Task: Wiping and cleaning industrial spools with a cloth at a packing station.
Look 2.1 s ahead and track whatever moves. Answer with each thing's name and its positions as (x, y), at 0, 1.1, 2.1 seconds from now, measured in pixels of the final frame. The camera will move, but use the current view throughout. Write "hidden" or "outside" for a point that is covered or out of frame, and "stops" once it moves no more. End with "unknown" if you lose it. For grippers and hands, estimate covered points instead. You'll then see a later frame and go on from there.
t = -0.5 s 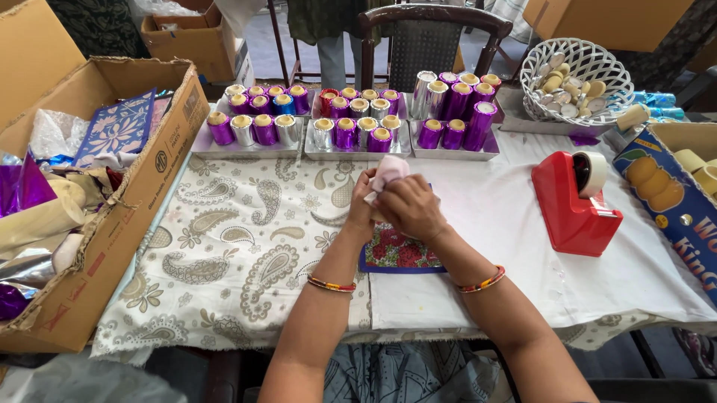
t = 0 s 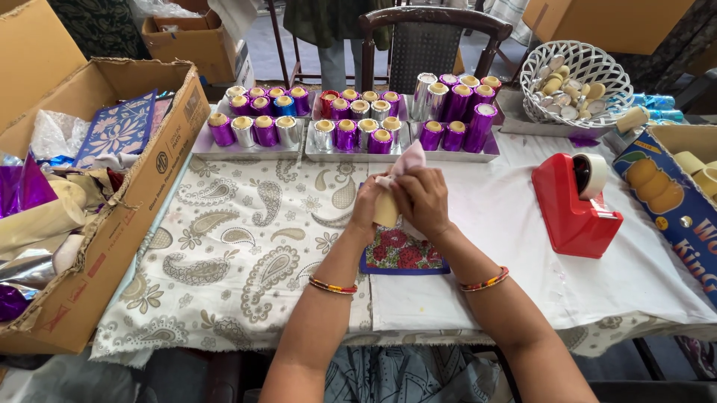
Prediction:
pale pink cloth: (408, 163) (394, 170) (391, 172)

